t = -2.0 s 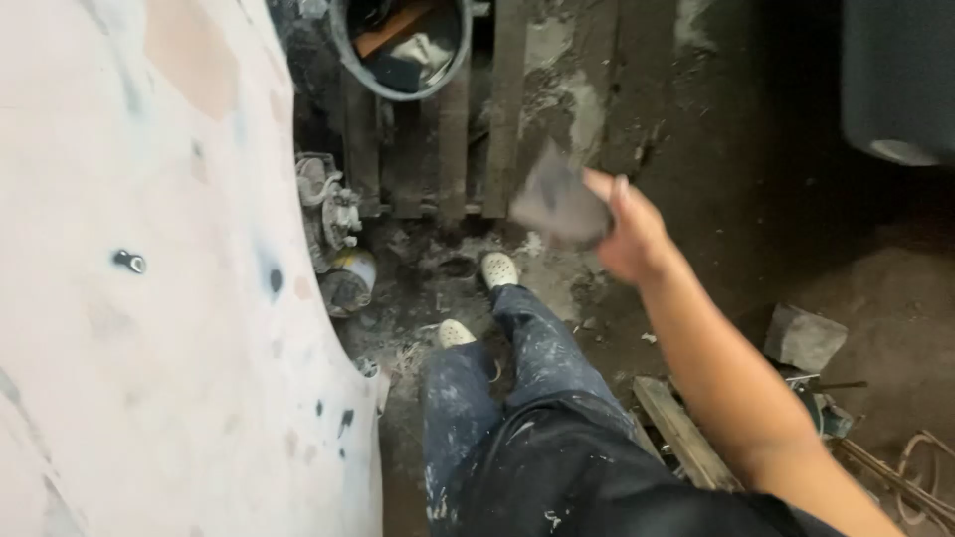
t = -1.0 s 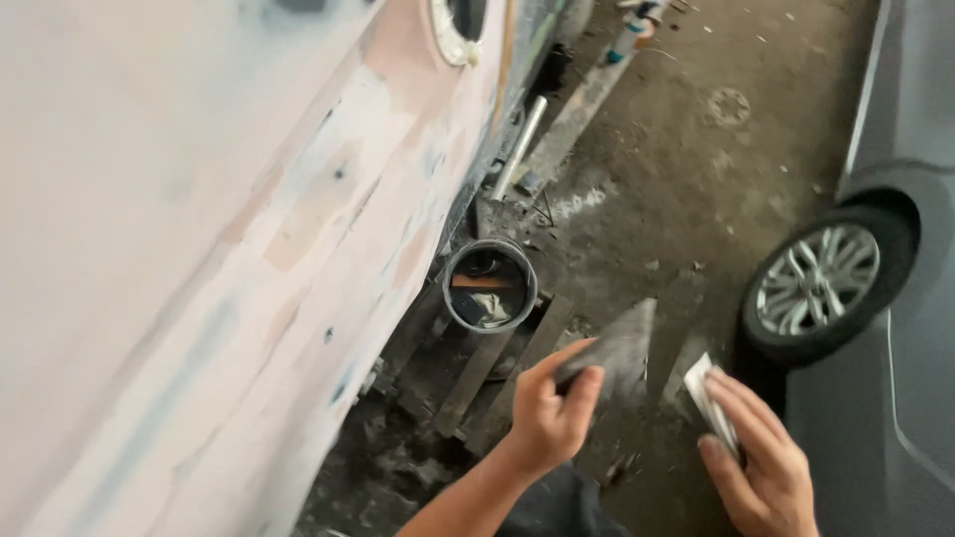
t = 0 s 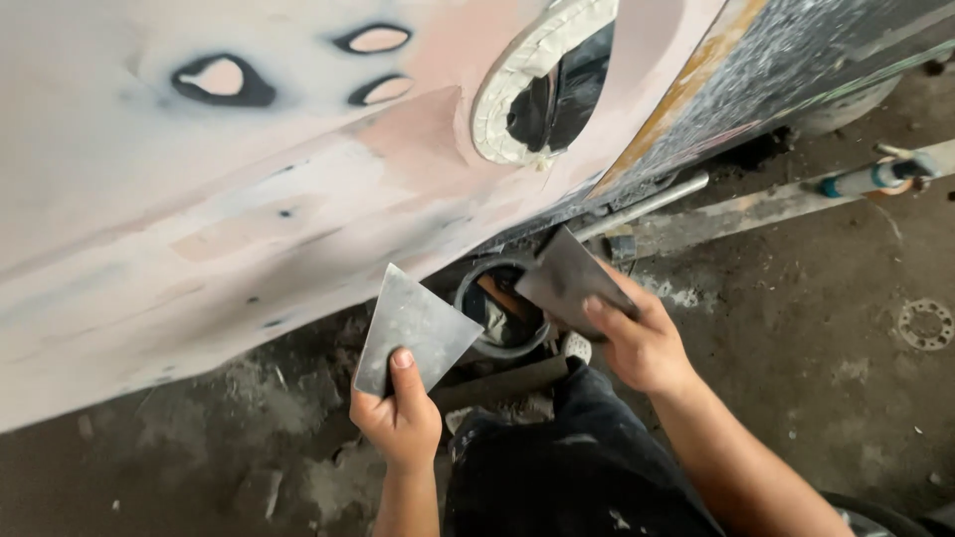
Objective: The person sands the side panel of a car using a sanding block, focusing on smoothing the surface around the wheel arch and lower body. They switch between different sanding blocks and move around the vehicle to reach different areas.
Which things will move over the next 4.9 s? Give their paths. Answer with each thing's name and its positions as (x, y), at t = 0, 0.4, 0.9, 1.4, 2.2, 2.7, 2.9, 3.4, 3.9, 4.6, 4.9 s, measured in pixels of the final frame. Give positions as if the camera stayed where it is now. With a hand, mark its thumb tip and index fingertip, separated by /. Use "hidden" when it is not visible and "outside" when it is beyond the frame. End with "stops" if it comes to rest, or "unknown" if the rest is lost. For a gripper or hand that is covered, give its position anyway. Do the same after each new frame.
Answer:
light gray tapered metal scraper: (410, 331) (378, 351) (363, 335) (365, 344) (347, 359) (346, 357) (344, 363) (354, 353) (324, 342) (273, 359) (299, 361)
darker stained squarish metal scraper: (571, 282) (544, 219) (502, 207) (476, 159) (531, 108) (530, 110) (542, 107) (498, 154) (417, 325) (506, 261) (531, 167)
left hand: (398, 351)/(394, 334) (367, 365)/(365, 356) (346, 346)/(347, 338) (348, 357)/(350, 350) (330, 371)/(342, 374) (331, 369)/(338, 366) (330, 372)/(334, 366) (333, 355)/(336, 344) (313, 348)/(313, 322) (261, 368)/(270, 339) (282, 369)/(292, 347)
right hand: (588, 303)/(573, 252) (542, 244)/(543, 207) (500, 222)/(512, 179) (481, 202)/(479, 146) (528, 165)/(502, 138) (517, 169)/(512, 149) (525, 173)/(525, 142) (486, 238)/(453, 214) (418, 387)/(386, 333) (507, 279)/(512, 222) (523, 191)/(537, 139)

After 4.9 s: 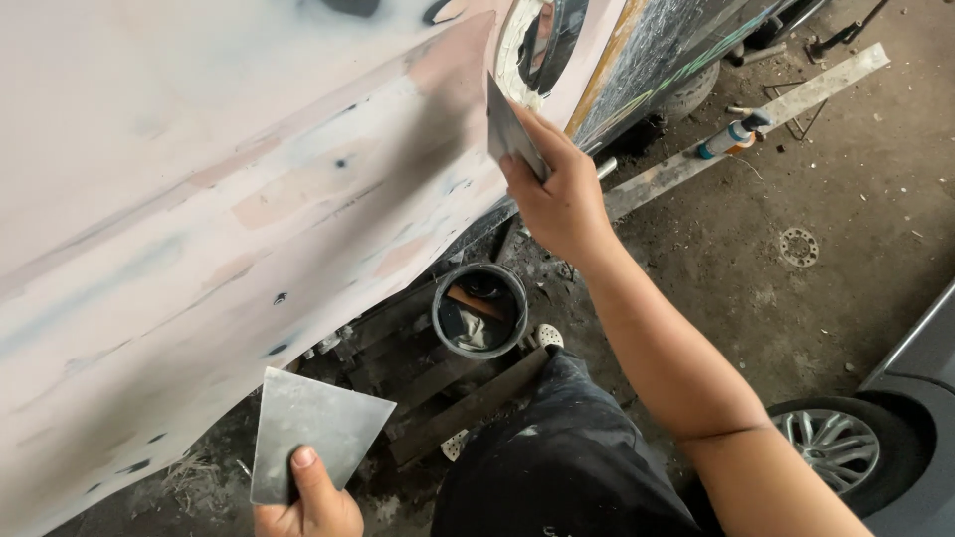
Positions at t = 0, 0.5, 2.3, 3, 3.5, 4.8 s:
light gray tapered metal scraper: (313, 430) (321, 434) (289, 408) (312, 409) (371, 378) (294, 430)
darker stained squarish metal scraper: (510, 131) (439, 134) (515, 116) (535, 36) (536, 69) (437, 391)
left hand: (299, 444)/(297, 418) (305, 445)/(295, 420) (276, 428)/(272, 394) (295, 422)/(285, 391) (355, 396)/(348, 380) (293, 457)/(292, 441)
right hand: (510, 157)/(508, 102) (449, 176)/(442, 101) (521, 143)/(519, 90) (538, 24)/outside (541, 71)/(535, 30) (475, 424)/(417, 407)

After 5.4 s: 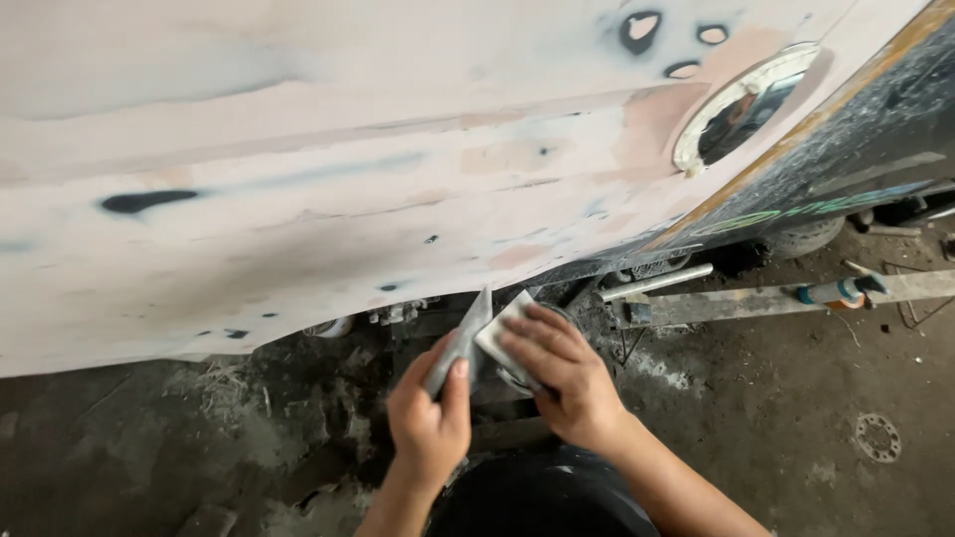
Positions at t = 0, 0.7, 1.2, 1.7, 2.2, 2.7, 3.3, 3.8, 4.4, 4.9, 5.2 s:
light gray tapered metal scraper: (464, 340) (509, 238) (574, 200) (617, 176) (593, 160) (596, 150) (566, 145) (610, 180) (422, 354) (372, 392) (372, 399)
darker stained squarish metal scraper: (510, 334) (584, 331) (614, 361) (595, 361) (607, 356) (611, 356) (612, 367) (615, 370) (598, 304) (555, 233) (510, 167)
left hand: (453, 358)/(453, 337) (509, 232)/(378, 167) (587, 201)/(454, 141) (630, 175)/(486, 125) (618, 160)/(471, 112) (623, 160)/(481, 103) (591, 155)/(448, 112) (629, 185)/(506, 118) (422, 351)/(397, 328) (360, 384)/(343, 379) (360, 391)/(341, 387)
right hand: (535, 372)/(508, 327) (594, 354)/(579, 323) (621, 383)/(612, 349) (605, 379)/(593, 347) (616, 377)/(607, 344) (617, 373)/(611, 342) (626, 387)/(619, 352) (621, 389)/(615, 355) (619, 320)/(608, 274) (582, 251)/(560, 222) (537, 179)/(513, 160)

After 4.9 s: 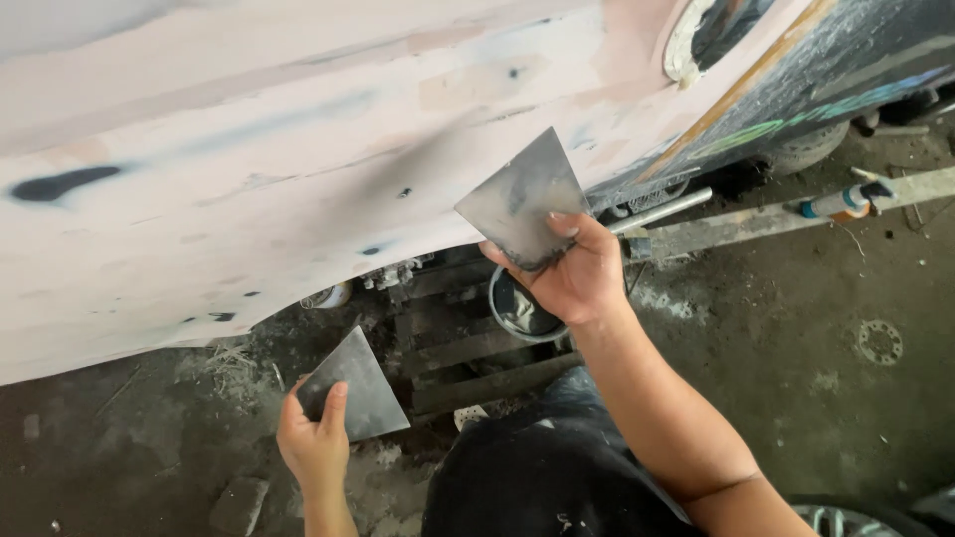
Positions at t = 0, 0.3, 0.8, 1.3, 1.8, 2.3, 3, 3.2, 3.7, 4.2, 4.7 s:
light gray tapered metal scraper: (355, 388) (357, 394) (358, 400) (326, 398) (365, 441) (450, 427) (452, 431) (467, 444) outside outside outside
darker stained squarish metal scraper: (525, 201) (465, 132) (445, 71) (479, 235) (463, 424) (481, 384) (502, 336) (479, 410) (459, 530) outside outside
left hand: (341, 382)/(323, 379) (342, 388)/(323, 385) (338, 397)/(319, 401) (322, 411)/(312, 402) (356, 461)/(341, 446) (450, 442)/(426, 429) (451, 441)/(456, 439) (461, 460)/(454, 449) outside outside outside
right hand: (556, 218)/(529, 188) (495, 144)/(468, 123) (468, 54)/(458, 46) (496, 271)/(480, 214) (492, 403)/(444, 406) (539, 446)/(500, 462) (511, 328)/(485, 311) (496, 397)/(465, 398) (475, 535)/(441, 536) outside outside

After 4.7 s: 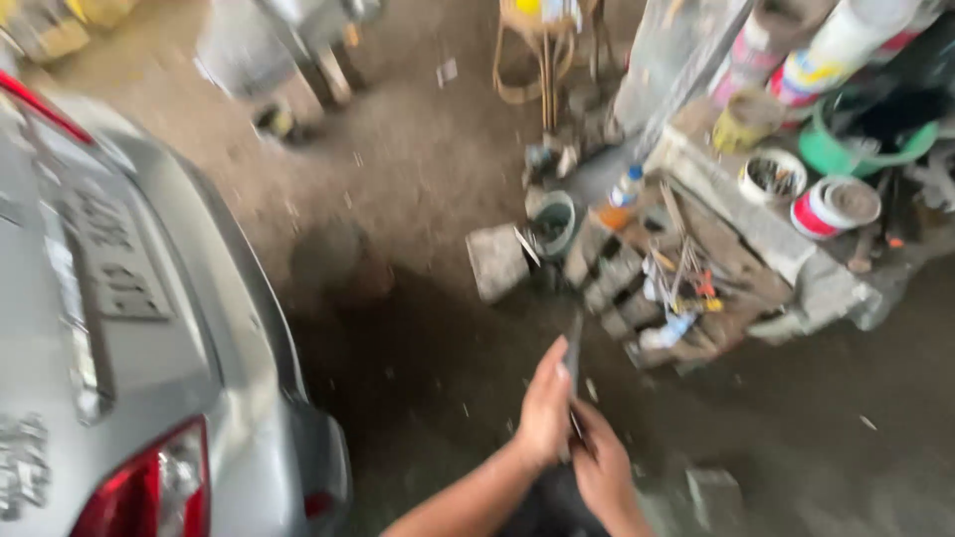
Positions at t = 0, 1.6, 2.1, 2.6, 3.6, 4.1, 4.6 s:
light gray tapered metal scraper: (571, 354) (351, 99) hidden hidden outside outside outside
darker stained squarish metal scraper: (576, 427) (430, 54) (482, 1) outside outside outside outside
left hand: (562, 372)/(562, 346) (344, 108)/(353, 108) unknown
right hand: (575, 436)/(573, 397) (434, 44)/(451, 37) outside/(510, 1) outside outside outside outside

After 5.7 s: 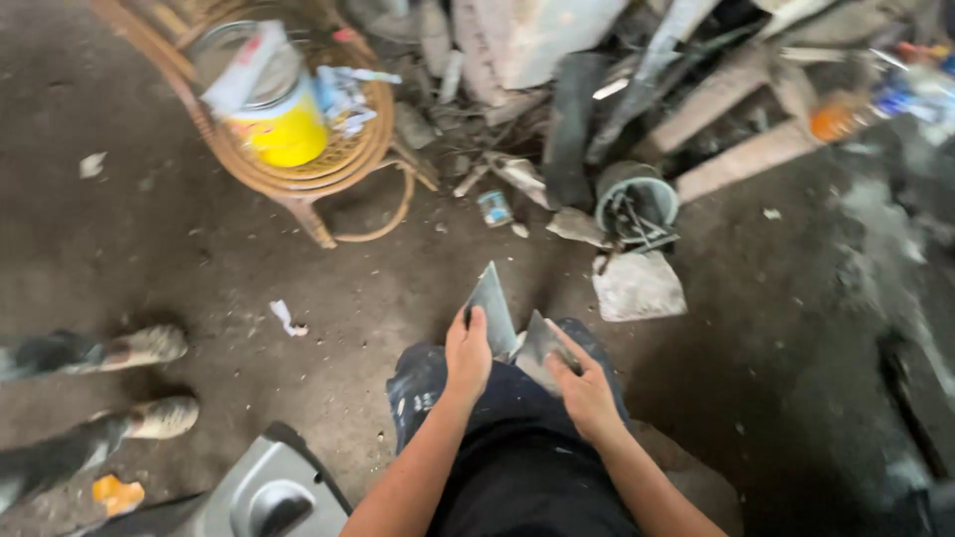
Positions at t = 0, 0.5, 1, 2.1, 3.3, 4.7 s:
light gray tapered metal scraper: (491, 310) (487, 317) (489, 318) (515, 297) (523, 275) (928, 298)
darker stained squarish metal scraper: (543, 352) (541, 354) (542, 354) (562, 353) (598, 330) (935, 330)
left hand: (477, 309)/(484, 303) (473, 313)/(485, 308) (476, 316)/(488, 312) (505, 302)/(508, 288) (535, 292)/(532, 268) (918, 286)/(930, 281)
right hand: (546, 359)/(544, 330) (547, 358)/(539, 333) (547, 357)/(540, 334) (563, 364)/(561, 333) (588, 340)/(585, 309) (951, 355)/outside

